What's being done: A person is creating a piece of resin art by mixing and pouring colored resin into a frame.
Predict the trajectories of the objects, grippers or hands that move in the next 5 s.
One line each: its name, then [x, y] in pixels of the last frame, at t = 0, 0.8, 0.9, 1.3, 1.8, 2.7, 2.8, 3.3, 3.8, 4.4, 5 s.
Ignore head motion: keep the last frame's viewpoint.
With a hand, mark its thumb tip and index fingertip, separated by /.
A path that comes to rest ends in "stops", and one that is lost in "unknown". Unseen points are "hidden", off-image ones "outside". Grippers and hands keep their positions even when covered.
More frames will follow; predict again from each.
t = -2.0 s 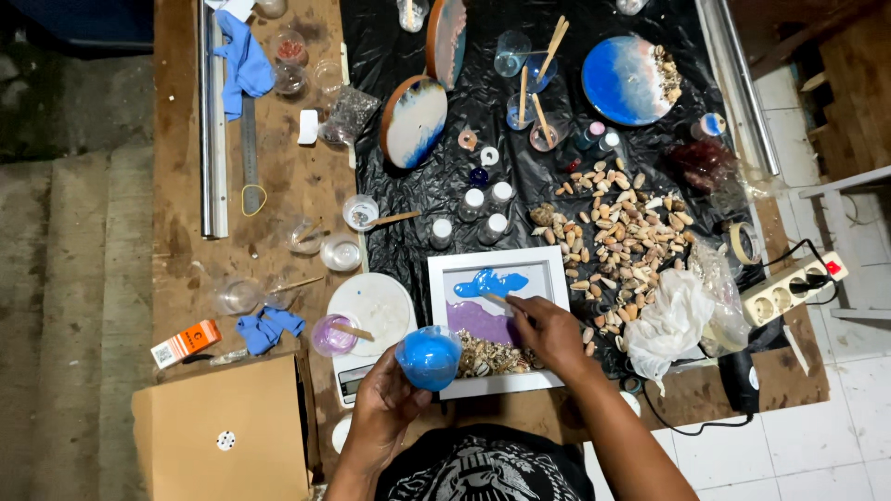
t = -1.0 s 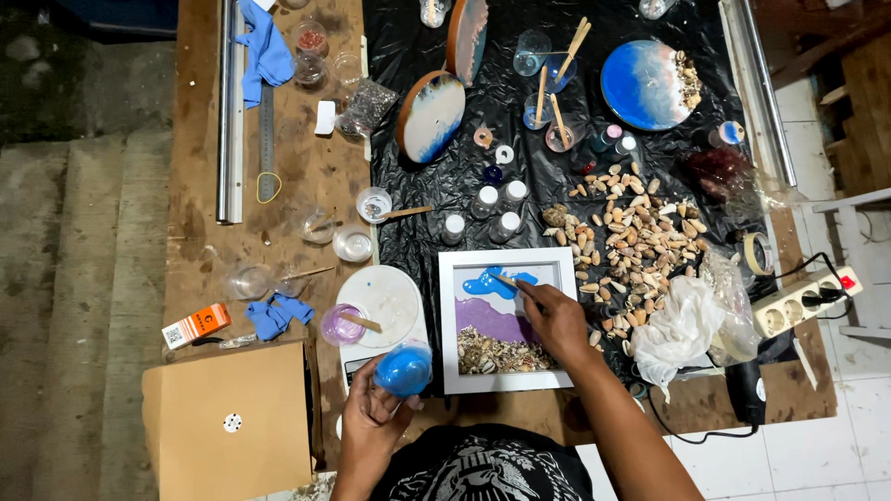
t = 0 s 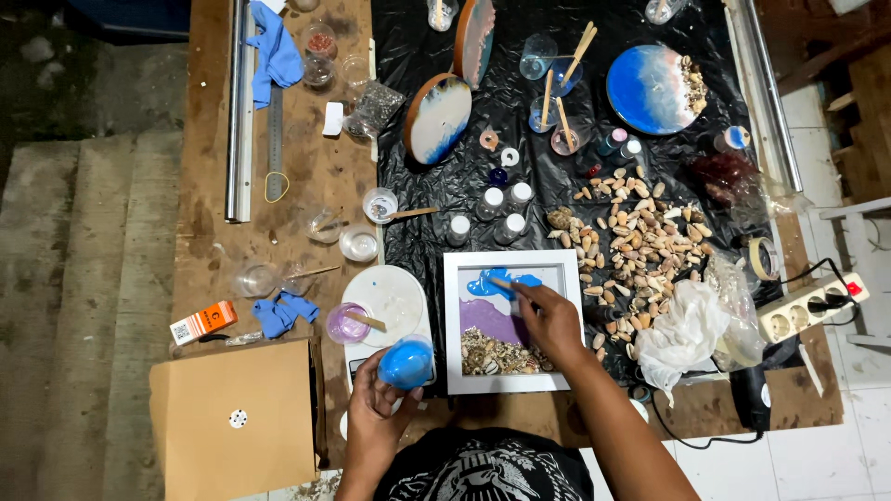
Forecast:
wooden stir stick: [503, 283] [498, 285] [501, 279] [513, 280] [498, 283] [501, 279] [507, 279] [497, 288] [494, 289] [478, 279] [498, 284]
right hand: [519, 299]/[514, 282] [514, 300]/[510, 282] [518, 296]/[514, 279] [529, 296]/[525, 277] [516, 296]/[511, 281] [518, 294]/[513, 279] [523, 293]/[518, 277] [517, 301]/[509, 287] [510, 300]/[504, 287] [494, 291]/[487, 274] [513, 298]/[508, 281]

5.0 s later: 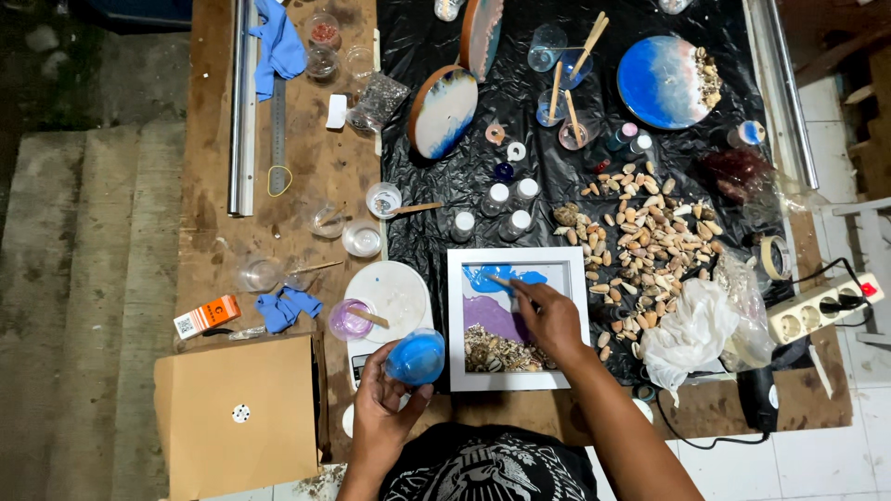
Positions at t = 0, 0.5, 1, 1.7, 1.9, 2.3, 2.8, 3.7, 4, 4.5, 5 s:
wooden stir stick: [503, 281] [488, 278] [497, 275] [493, 286] [518, 279] [490, 276] [491, 276] [530, 277] [524, 278] [491, 278] [490, 284]
right hand: [518, 296]/[513, 278] [502, 293]/[499, 275] [512, 290]/[508, 273] [511, 302]/[504, 285] [534, 295]/[530, 277] [508, 292]/[501, 274] [509, 291]/[504, 274] [544, 294]/[542, 276] [539, 296]/[537, 278] [507, 293]/[501, 276] [508, 297]/[500, 281]

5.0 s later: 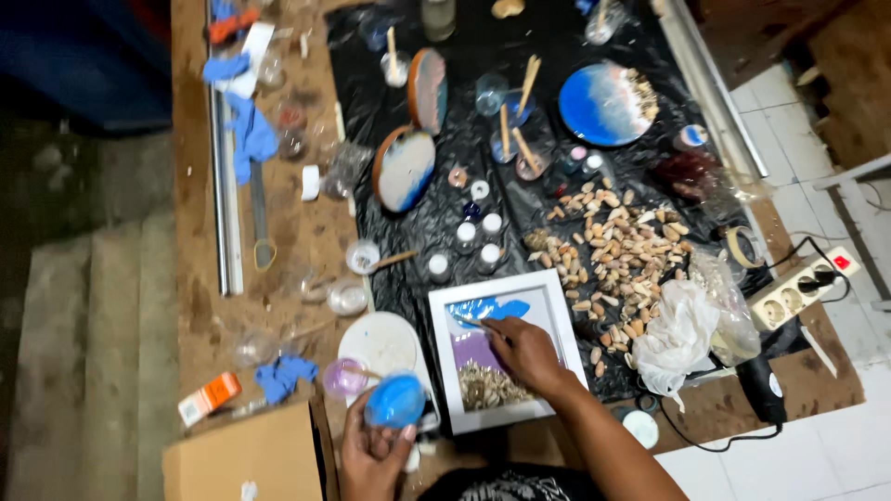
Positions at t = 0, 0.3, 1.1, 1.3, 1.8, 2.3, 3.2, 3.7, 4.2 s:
plastic cup of blue resin: [395, 402] [385, 400] [391, 402] [393, 399] [398, 399] [451, 364] [451, 359] [455, 351] [437, 351]
wooden stir stick: [472, 321] [475, 321] [479, 320] [510, 318] [509, 313] [512, 310] [523, 308] [525, 317] [521, 310]
left hand: [409, 426]/[378, 394] [403, 417]/[367, 390] [409, 425]/[371, 392] [411, 424]/[375, 392] [414, 421]/[379, 390] [465, 389]/[436, 350] [461, 384]/[437, 342] [465, 376]/[439, 334] [454, 377]/[421, 337]
right hand: [490, 332]/[481, 317] [488, 329]/[474, 314] [495, 327]/[481, 317] [528, 337]/[522, 319] [525, 331]/[520, 313] [527, 327]/[520, 308] [539, 326]/[535, 308] [543, 329]/[532, 315] [538, 323]/[528, 308]

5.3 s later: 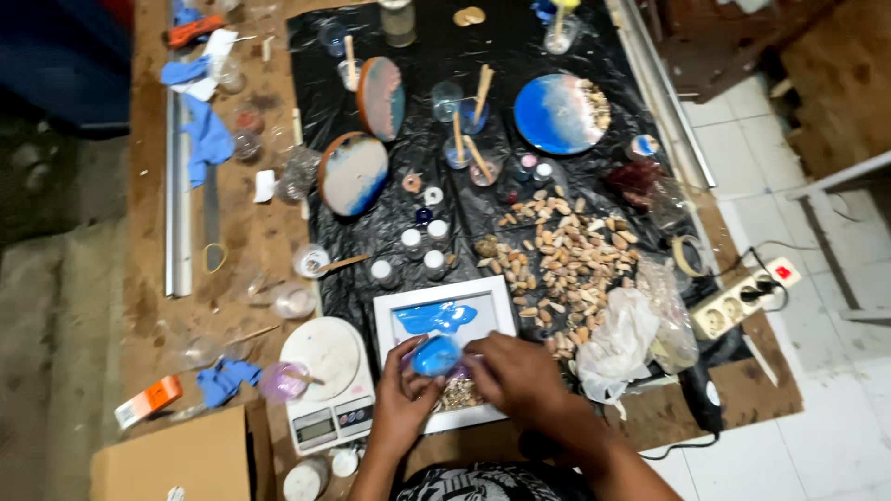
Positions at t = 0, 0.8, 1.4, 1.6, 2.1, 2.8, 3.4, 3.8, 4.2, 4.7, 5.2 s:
plastic cup of blue resin: [434, 356] [418, 360] [410, 354] [420, 353] [432, 358] [436, 356] [421, 343] [413, 346] stops
wooden stir stick: [459, 349] [440, 348] [431, 343] [441, 343] [454, 344] [448, 354] [474, 314] [465, 318] [469, 327] [463, 326] [480, 330]
small dark bottle: hidden [549, 323] [517, 223] stops
left hand: [443, 379]/[424, 343] [430, 381]/[408, 341] [421, 374]/[399, 338] [430, 377]/[405, 338] [439, 384]/[420, 341] [440, 384]/[421, 339] [427, 366]/[405, 332] [421, 371]/[395, 338] stops
right hand: [466, 362]/[466, 354] [545, 330]/[542, 316] [518, 237]/[513, 207] [505, 248]/[515, 216] [476, 358]/[471, 343] [474, 353]/[469, 358] [492, 323]/[489, 312] [486, 333]/[479, 316] [484, 353]/[477, 330] [476, 344]/[466, 324] [492, 350]/[485, 335]

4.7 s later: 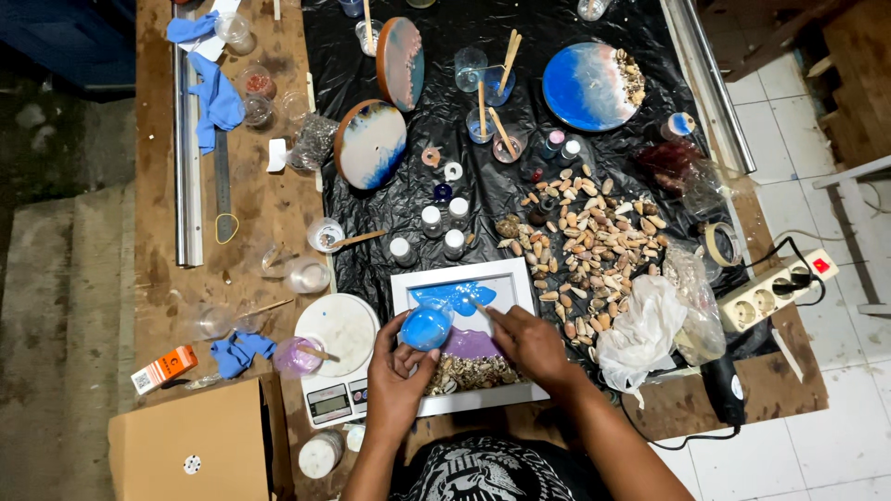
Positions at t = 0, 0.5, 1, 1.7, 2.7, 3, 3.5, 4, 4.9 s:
wooden stir stick: [482, 308] [498, 311] [506, 298] [511, 298] [505, 297] [490, 299] [493, 293] [491, 298] [482, 301]
right hand: [495, 326]/[484, 305] [511, 333]/[504, 317] [522, 323]/[520, 304] [523, 320]/[516, 304] [514, 317]/[507, 299] [504, 317]/[492, 298] [509, 317]/[503, 298] [508, 318]/[499, 298] [493, 318]/[481, 296]

